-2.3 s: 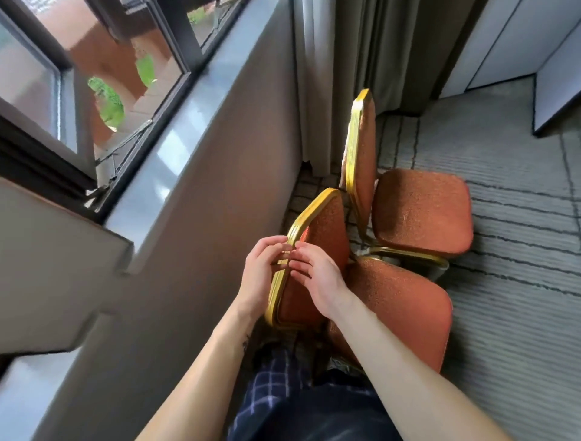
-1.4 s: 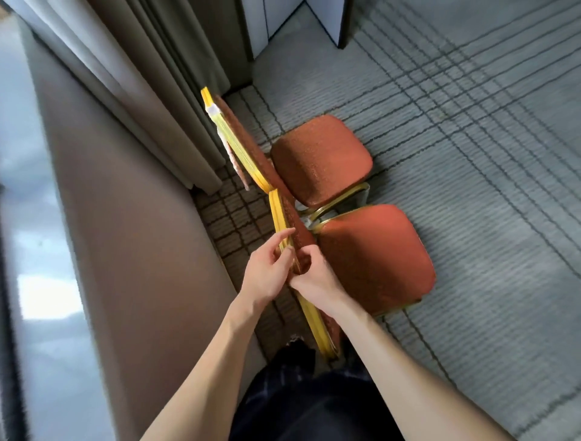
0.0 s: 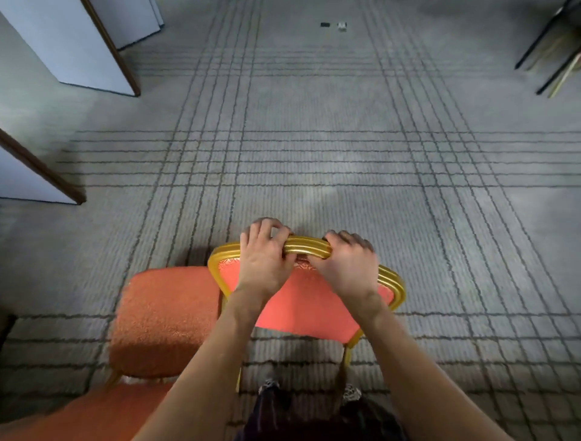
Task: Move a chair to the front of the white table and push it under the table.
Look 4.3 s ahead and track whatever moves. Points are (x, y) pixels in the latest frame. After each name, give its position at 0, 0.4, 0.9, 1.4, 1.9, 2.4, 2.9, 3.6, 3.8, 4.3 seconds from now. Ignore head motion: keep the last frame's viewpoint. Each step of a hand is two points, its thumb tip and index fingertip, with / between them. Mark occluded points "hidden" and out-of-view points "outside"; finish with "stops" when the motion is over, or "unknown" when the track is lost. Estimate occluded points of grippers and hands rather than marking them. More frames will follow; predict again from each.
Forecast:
orange padded chair with gold frame: (305, 296) (298, 292) (301, 275) (333, 202) (367, 131) (388, 71) (430, 30) outside outside outside
left hand: (291, 251)/(286, 240) (295, 250)/(286, 231) (294, 233)/(279, 231) (330, 157)/(313, 155) (368, 97)/(355, 87) (394, 33)/(381, 28) (435, 1)/outside outside outside outside
right hand: (310, 254)/(330, 253) (326, 251)/(332, 244) (332, 235)/(342, 237) (358, 161)/(370, 165) (391, 100)/(403, 102) (414, 38)/(426, 38) (454, 3)/(463, 1) outside outside outside

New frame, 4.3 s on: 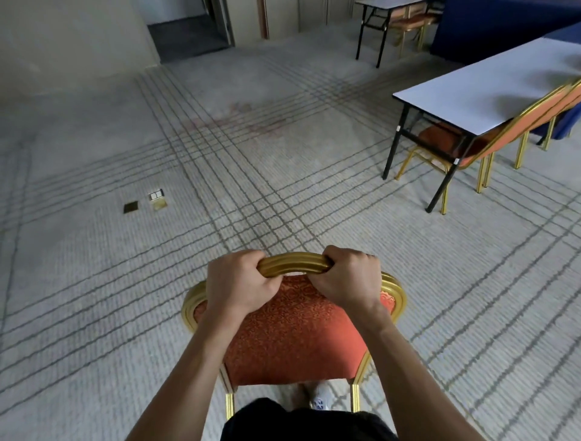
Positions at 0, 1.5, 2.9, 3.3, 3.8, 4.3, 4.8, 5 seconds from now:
orange padded chair with gold frame: (294, 329) (292, 69) (280, 14) (279, 7) outside outside outside outside
left hand: (277, 272)/(256, 277) (284, 56)/(275, 55) (276, 7)/(269, 6) (276, 1)/outside outside outside outside outside
right hand: (316, 267)/(334, 271) (299, 53)/(306, 54) (284, 5)/(289, 7) outside outside outside outside outside

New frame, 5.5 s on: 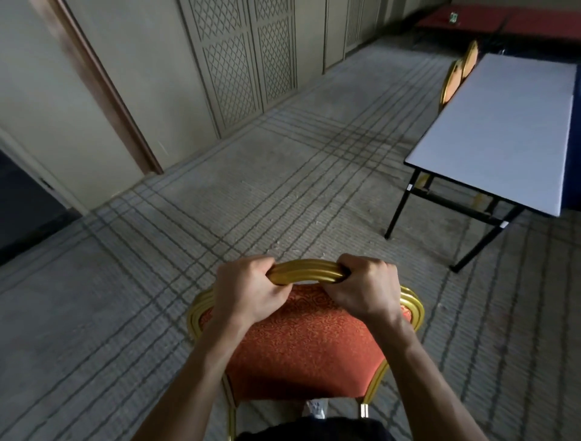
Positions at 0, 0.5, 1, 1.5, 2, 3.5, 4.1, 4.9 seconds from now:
orange padded chair with gold frame: (304, 340) (316, 191) (322, 115) (352, 82) (370, 63) (414, 59) (440, 65) (440, 68)
left hand: (288, 277)/(264, 279) (305, 169)/(291, 167) (320, 105)/(311, 102) (350, 77)/(343, 74) (373, 60)/(367, 57) (432, 55)/(433, 55) (459, 66)/(460, 64) (452, 71)/(454, 70)
right hand: (327, 277)/(346, 277) (335, 164)/(347, 169) (340, 103)/(349, 107) (367, 77)/(374, 80) (387, 62)/(393, 63) (429, 67)/(429, 64) (455, 73)/(454, 75) (448, 71)/(448, 75)

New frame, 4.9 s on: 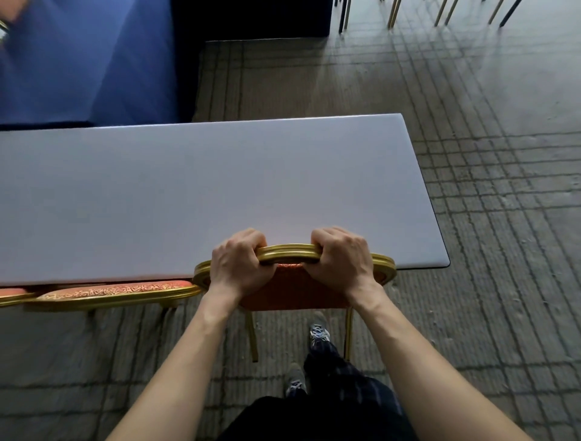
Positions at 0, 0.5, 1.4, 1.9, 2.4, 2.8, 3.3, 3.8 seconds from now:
orange padded chair with gold frame: (295, 284) (295, 345) outside outside outside (302, 417) (308, 348) (294, 291)
left hand: (273, 257)/(264, 255) (282, 338)/(278, 326) outside/(284, 436) outside outside (273, 429)/(286, 424) (288, 352)/(295, 349) (273, 282)/(280, 280)
right hand: (306, 258)/(319, 252) (305, 344)/(312, 328) outside outside outside (333, 425)/(324, 430) (342, 343)/(334, 350) (323, 276)/(318, 284)

